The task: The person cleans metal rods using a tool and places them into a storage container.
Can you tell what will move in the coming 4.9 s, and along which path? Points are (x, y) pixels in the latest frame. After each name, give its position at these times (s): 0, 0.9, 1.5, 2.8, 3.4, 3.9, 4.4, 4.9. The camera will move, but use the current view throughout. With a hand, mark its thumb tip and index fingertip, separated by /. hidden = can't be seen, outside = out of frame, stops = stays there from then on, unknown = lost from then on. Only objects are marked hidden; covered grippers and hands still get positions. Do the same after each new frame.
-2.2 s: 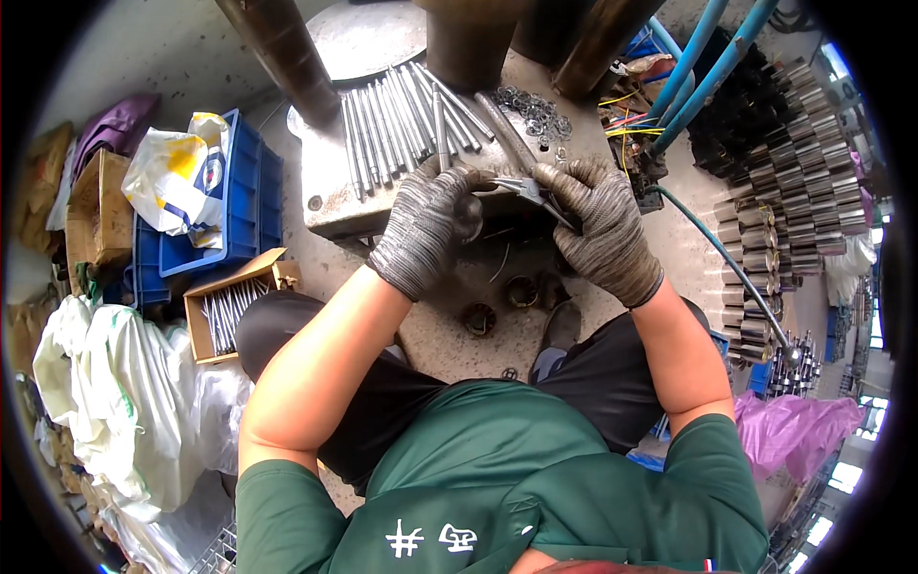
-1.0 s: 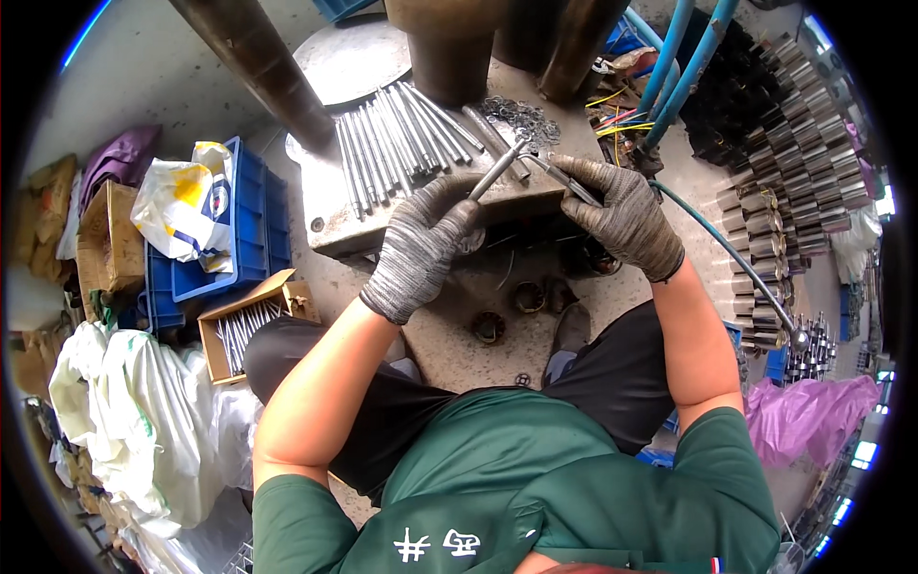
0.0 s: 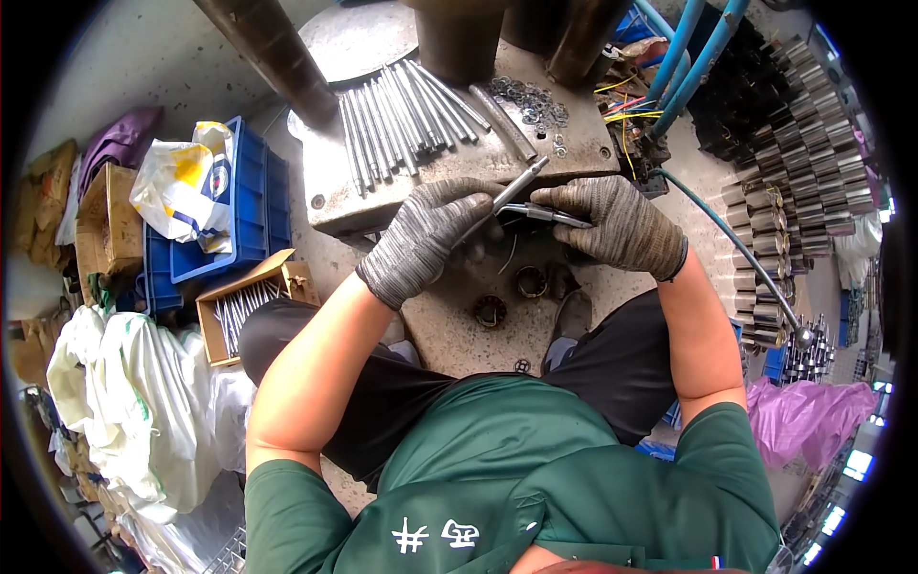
bent-nose circlip pliers: (545, 214) (553, 189) (596, 135) (579, 145) (613, 107) (609, 100) (606, 101) (593, 124)
silver metal rod: (505, 198) (323, 124) (329, 138) (317, 156) stops
silver metal rod: hidden hidden hidden (435, 123) (444, 96) (466, 103) (482, 118) (488, 122)
left hand: (488, 198)/(502, 203) (323, 160)/(327, 137) (370, 204)/(351, 162) (464, 131)/(440, 129) (466, 122)/(475, 132) (479, 126)/(490, 137) (498, 149)/(505, 148) (503, 154)/(508, 153)
right hand: (561, 235)/(535, 195) (560, 230)/(532, 185) (594, 165)/(577, 139) (567, 157)/(579, 139) (586, 122)/(593, 116) (587, 128)/(591, 107) (585, 126)/(588, 112) (579, 141)/(587, 126)

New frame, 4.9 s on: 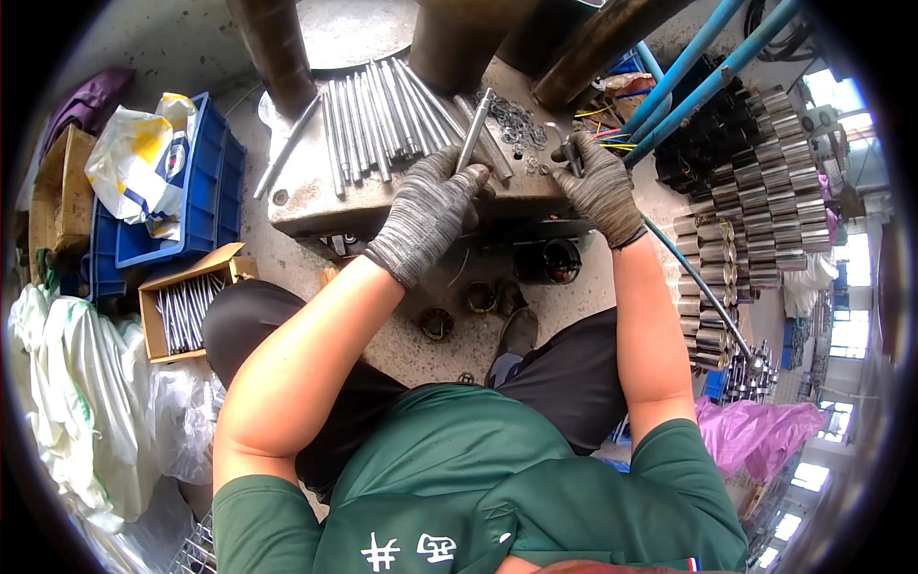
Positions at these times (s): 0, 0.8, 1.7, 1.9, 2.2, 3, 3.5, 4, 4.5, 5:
bent-nose circlip pliers: (571, 151) (558, 153) (541, 206) (554, 197) (593, 176) (591, 161) (564, 176) (523, 207) (517, 207) (574, 181)
silver metal rod: (472, 135) (478, 141) (475, 143) (482, 143) (496, 152) (487, 149) (444, 142) (433, 141) (433, 141) (494, 168)
left hand: (483, 170)/(486, 169) (485, 175)/(488, 174) (483, 178)/(486, 178) (488, 179)/(489, 179) (510, 190)/(510, 185) (502, 190)/(504, 187) (475, 181)/(478, 186) (463, 176)/(458, 174) (458, 174)/(459, 182) (469, 200)/(479, 195)
right hand: (555, 166)/(564, 152) (546, 167)/(561, 155) (542, 201)/(541, 193) (543, 198)/(546, 189) (555, 186)/(563, 180) (571, 175)/(581, 172) (556, 234)/(557, 163) (553, 240)/(535, 191) (546, 234)/(527, 191) (582, 218)/(574, 168)

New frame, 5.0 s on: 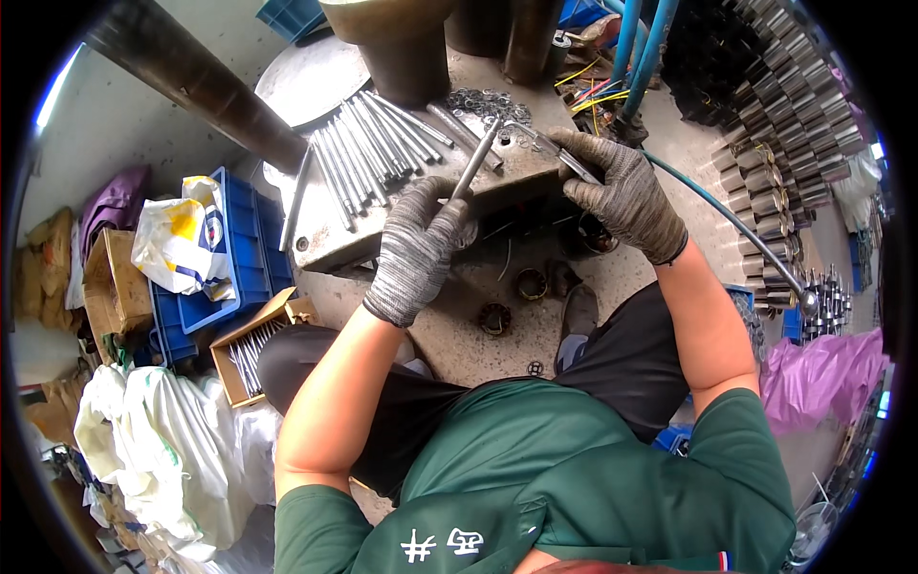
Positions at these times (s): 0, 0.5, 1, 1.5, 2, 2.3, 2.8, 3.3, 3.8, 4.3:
bent-nose circlip pliers: (556, 151) (549, 199) (524, 227) (522, 224) (573, 176) (577, 161) (561, 167) (559, 157) (564, 158) (533, 165)
silver metal rod: (475, 164) (504, 185) (500, 194) (492, 191) (440, 160) (432, 149) (428, 167) (436, 173) (473, 175) (446, 163)
left hand: (460, 202)/(470, 193) (471, 211)/(481, 189) (463, 221)/(486, 198) (451, 219)/(473, 203) (426, 192)/(445, 147) (426, 185)/(429, 148) (434, 200)/(445, 158) (442, 207)/(452, 170) (498, 206)/(496, 198) (475, 188)/(478, 195)
right hand: (576, 186)/(554, 137) (584, 225)/(542, 182) (559, 246)/(520, 211) (557, 245)/(515, 206) (565, 212)/(558, 189) (583, 170)/(579, 150) (566, 172)/(568, 162) (568, 166)/(569, 154) (527, 209)/(530, 188) (515, 202)/(507, 165)

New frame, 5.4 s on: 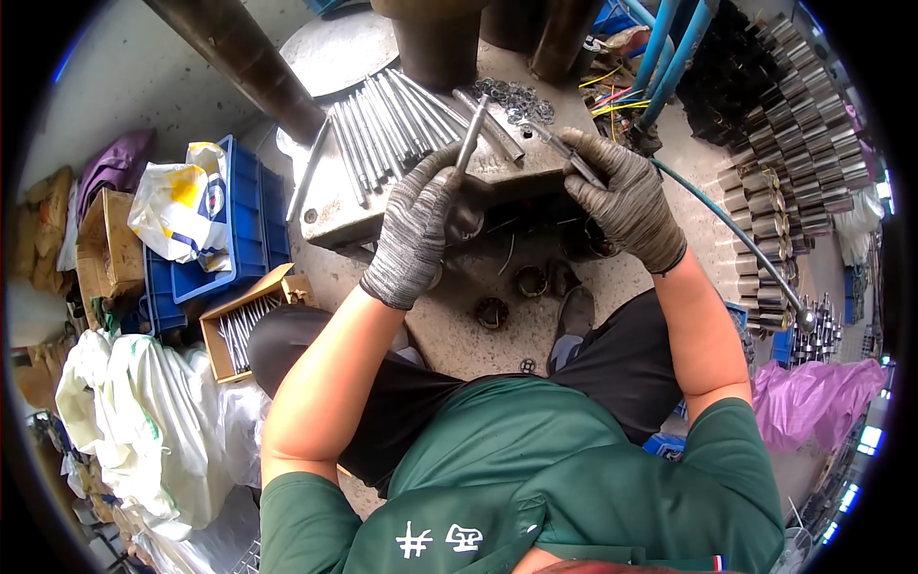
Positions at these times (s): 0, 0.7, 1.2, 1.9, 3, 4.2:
bent-nose circlip pliers: (569, 154) (572, 180) (565, 184) (539, 222) (557, 180) (601, 125)
silver metal rod: (469, 142) (499, 177) (492, 182) (495, 207) (431, 196) (320, 142)
left hand: (456, 168)/(467, 149) (471, 208)/(484, 175) (464, 208)/(479, 175) (483, 207)/(499, 204) (421, 186)/(453, 185) (367, 194)/(342, 161)
right hand: (571, 179)/(560, 138) (588, 208)/(563, 164) (581, 214)/(559, 171) (558, 246)/(532, 204) (573, 205)/(543, 181) (597, 153)/(584, 134)

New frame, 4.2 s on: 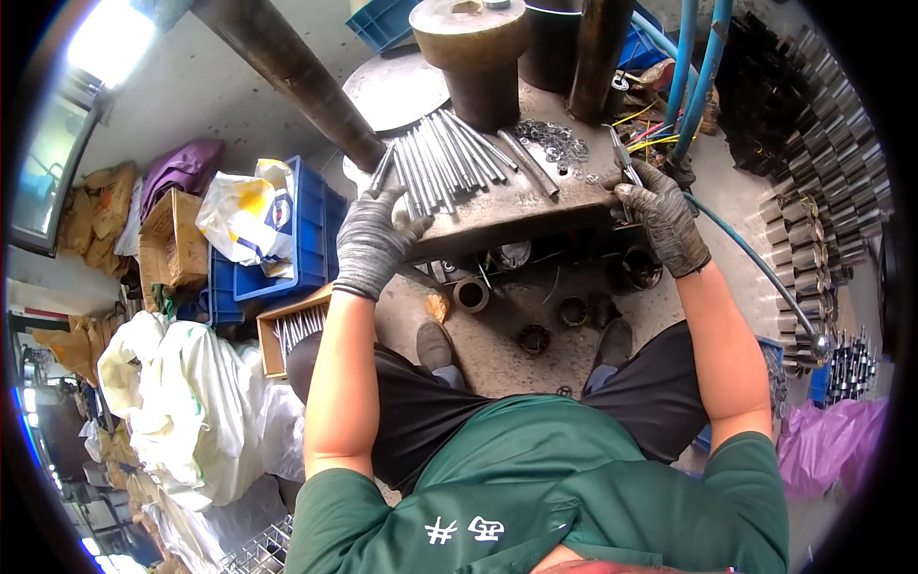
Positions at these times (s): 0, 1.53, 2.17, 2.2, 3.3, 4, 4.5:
bent-nose circlip pliers: (625, 161) (619, 178) (596, 180) (598, 180) (588, 196) (619, 144) (552, 210)
silver metal rod: (380, 172) (371, 196) stops
silver metal rod: hidden (445, 197) (559, 188) (563, 188) (545, 184) (492, 169) (466, 172)
left hand: (420, 220)/(399, 190) (457, 220)/(465, 200) (561, 229)/(561, 210) (561, 230)/(561, 211) (553, 229)/(557, 223) (520, 205)/(518, 202) (496, 199)/(496, 196)
right hand: (622, 188)/(612, 170) (606, 188)/(611, 181) (569, 212)/(572, 204) (570, 213)/(573, 204) (566, 236)/(566, 227) (603, 162)/(615, 150) (593, 230)/(554, 189)

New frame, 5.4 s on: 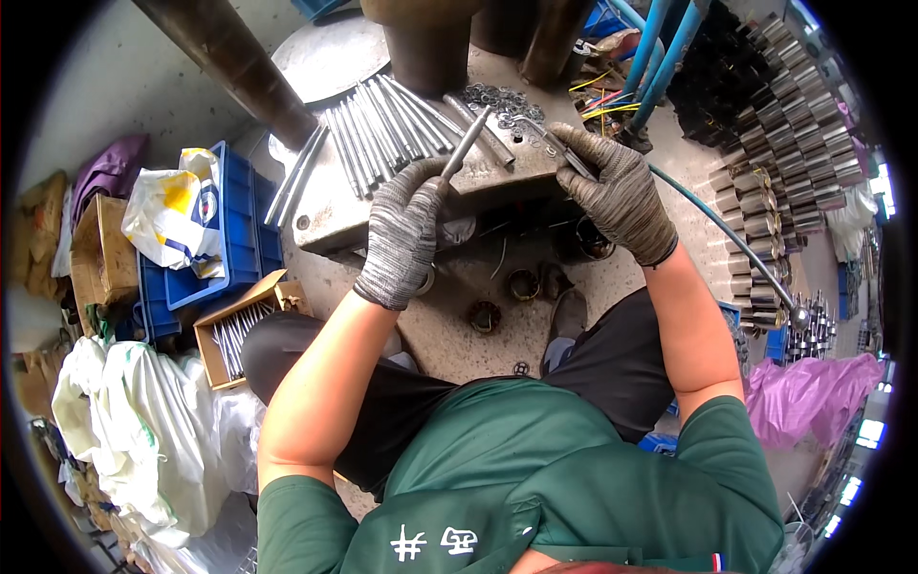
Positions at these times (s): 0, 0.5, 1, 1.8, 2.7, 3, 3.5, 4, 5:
bent-nose circlip pliers: (562, 149) (566, 179) (532, 206) (518, 221) (576, 172) (572, 169) (551, 177) (549, 186) (596, 135)
silver metal rod: (463, 148) (495, 175) (495, 181) (491, 186) (434, 163) (429, 153) (433, 159) (494, 176) (423, 150)
left hand: (438, 178)/(454, 166) (459, 199)/(462, 185) (458, 197)/(480, 182) (453, 206)/(481, 179) (411, 181)/(449, 149) (423, 172)/(440, 150) (446, 186)/(451, 157) (511, 214)/(502, 201) (454, 183)/(451, 179)
right hand: (564, 171)/(553, 133) (578, 207)/(556, 168) (546, 236)/(520, 194) (537, 248)/(506, 206) (568, 196)/(562, 178) (578, 181)/(574, 160) (561, 177)/(558, 167) (524, 216)/(531, 201) (585, 125)/(568, 117)

